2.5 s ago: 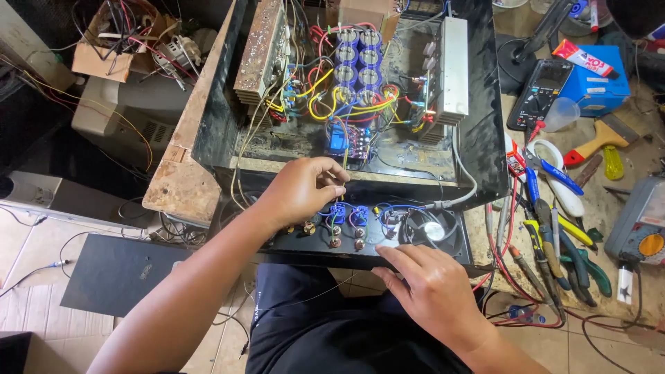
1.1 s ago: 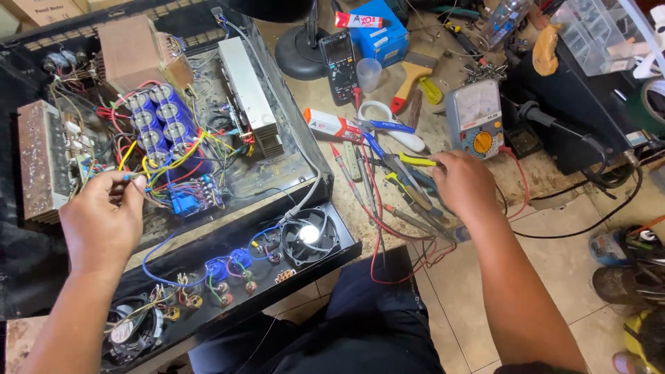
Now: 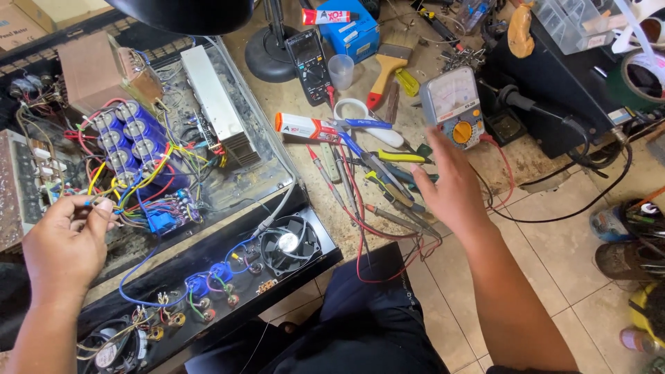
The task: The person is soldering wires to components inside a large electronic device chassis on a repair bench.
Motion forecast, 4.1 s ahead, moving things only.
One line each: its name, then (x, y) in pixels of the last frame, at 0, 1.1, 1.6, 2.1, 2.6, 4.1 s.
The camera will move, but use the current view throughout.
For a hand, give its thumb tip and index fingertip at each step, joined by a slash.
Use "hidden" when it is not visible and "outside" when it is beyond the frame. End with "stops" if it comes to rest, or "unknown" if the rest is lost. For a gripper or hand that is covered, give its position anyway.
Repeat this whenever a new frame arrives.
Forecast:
blue-handled wire cutters: (356, 132) (359, 132) (361, 108) (211, 199) (151, 209) (135, 208)
yellow and brown wire pair: (104, 204) (96, 206) (92, 209) (83, 199) (86, 200) (93, 195)
left hand: (106, 204)/(102, 205) (105, 206)/(104, 207) (102, 205)/(97, 197) (96, 199)/(97, 191) (94, 198)/(102, 194) (102, 196)/(109, 189)
right hand: (414, 168)/(427, 128) (393, 149)/(397, 132) (370, 109)/(368, 96) (226, 217)/(205, 184) (180, 222)/(131, 195) (166, 216)/(137, 197)

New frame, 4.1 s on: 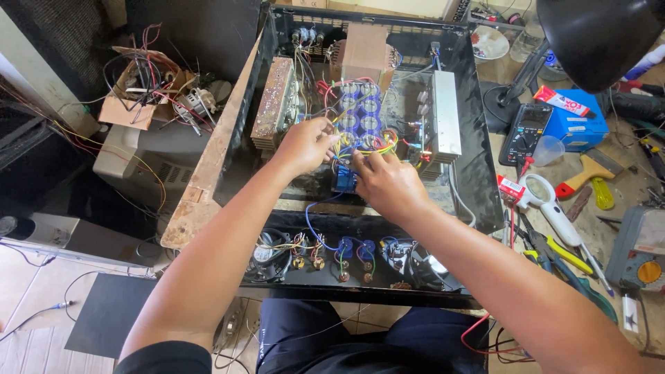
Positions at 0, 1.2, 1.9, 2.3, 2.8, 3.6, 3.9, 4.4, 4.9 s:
blue-handled wire cutters: (349, 160) (353, 161) (359, 175) (457, 186) (546, 213) (538, 222) stops
yellow and brown wire pair: (339, 135) (336, 133) (344, 143) (342, 148) (388, 170) (346, 197) (341, 185) (342, 183) (355, 192)
left hand: (336, 139)/(337, 136) (334, 135)/(333, 134) (338, 158)/(339, 144) (329, 152)/(338, 149) (271, 190)/(280, 180) (241, 345)/(241, 345) (182, 320)/(185, 324) (322, 186)/(343, 171) (334, 187)/(333, 184)
right hand: (362, 179)/(358, 153) (363, 168)/(370, 170) (359, 182)/(378, 178) (450, 199)/(467, 195) (535, 213)/(556, 226) (360, 208)/(352, 193) (355, 180)/(345, 170) (352, 213)/(354, 196) (338, 163)/(342, 160)

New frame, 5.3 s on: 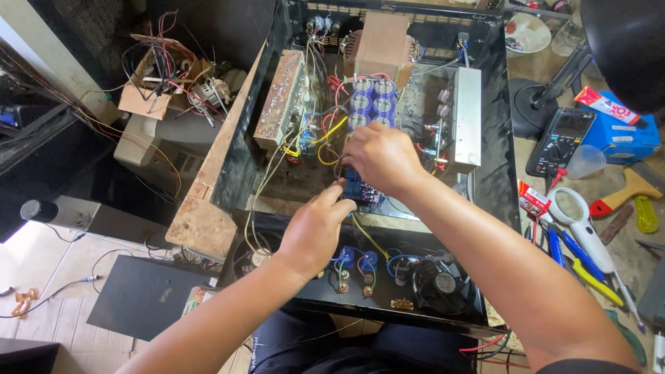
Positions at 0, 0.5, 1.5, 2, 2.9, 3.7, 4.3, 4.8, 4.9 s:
yellow and brown wire pair: (353, 208) (357, 203) (339, 189) (346, 205) (351, 229) stops
left hand: (342, 212)/(351, 210) (346, 202)/(353, 184) (342, 172)/(334, 167) (348, 173)/(341, 171) (356, 216)/(341, 204) (350, 221)/(347, 218) (348, 217)/(352, 215) stops
right hand: (345, 160)/(353, 156) (358, 162)/(367, 160) (354, 217)/(353, 215) (359, 233)/(356, 212) (357, 248)/(355, 245) (349, 254)/(348, 260) stops

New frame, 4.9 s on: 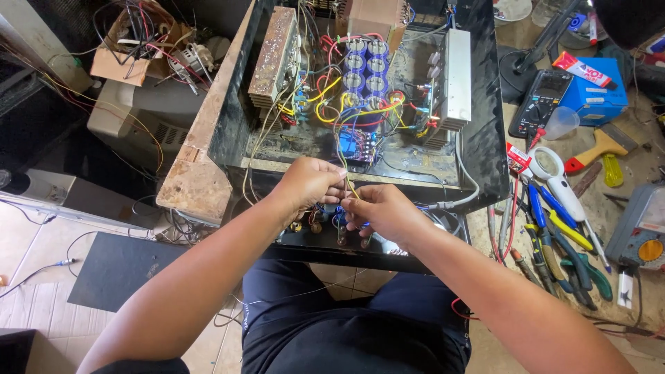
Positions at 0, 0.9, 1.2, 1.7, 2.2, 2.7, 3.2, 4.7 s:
yellow and brown wire pair: (346, 178) (352, 172) (351, 168) (341, 168) (344, 169) (356, 162) (362, 160) (358, 169)
left hand: (344, 170)/(345, 174) (352, 179)/(349, 169) (351, 178)/(349, 170) (340, 190)/(345, 194) (342, 192)/(345, 191) (359, 181)/(358, 178) (344, 159)/(347, 164) (363, 201)/(369, 203)
right hand: (344, 203)/(344, 213) (350, 198)/(348, 207) (365, 175)/(364, 170) (347, 174)/(341, 180) (341, 175)/(338, 180) (363, 161)/(356, 166) (369, 156)/(366, 160) (351, 148)/(349, 159)

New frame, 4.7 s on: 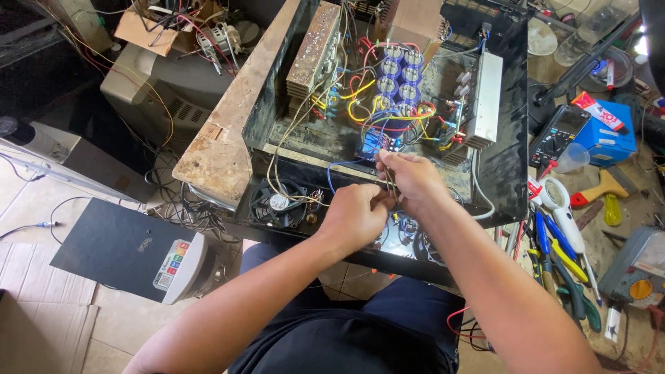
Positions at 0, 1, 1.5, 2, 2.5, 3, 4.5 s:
yellow and brown wire pair: (386, 171) (388, 164) (392, 170) (395, 143) (393, 140) (388, 109) (395, 158)
left hand: (389, 203)/(393, 206) (359, 149)/(359, 142) (359, 147)/(360, 144) (381, 146)/(386, 145) (381, 139)/(388, 139) (376, 122)/(365, 133) (365, 145)/(367, 141)
right hand: (381, 150)/(376, 161) (393, 177)/(397, 186) (401, 182)/(403, 193) (405, 143)/(407, 153) (406, 140)/(410, 150) (388, 95)/(399, 100) (412, 171)/(411, 192)

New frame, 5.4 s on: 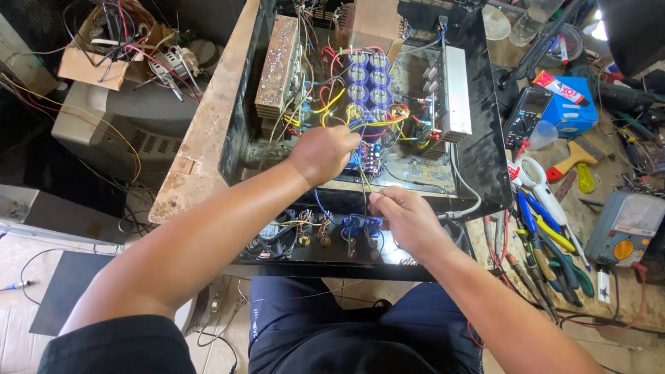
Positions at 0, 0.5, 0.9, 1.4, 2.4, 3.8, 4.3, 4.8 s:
left hand: (347, 149)/(351, 148) (346, 151)/(342, 152) (349, 150)/(348, 150) (354, 152)/(359, 156) (348, 154)/(352, 157) (360, 153)/(348, 168) (355, 213)/(355, 205) (356, 208)/(362, 203)
right hand: (373, 197)/(369, 213) (356, 155)/(361, 169) (362, 163)/(362, 180) (364, 156)/(360, 170) (361, 166)/(354, 171) (374, 212)/(372, 210) (377, 213)/(372, 209) (404, 208)/(400, 195)

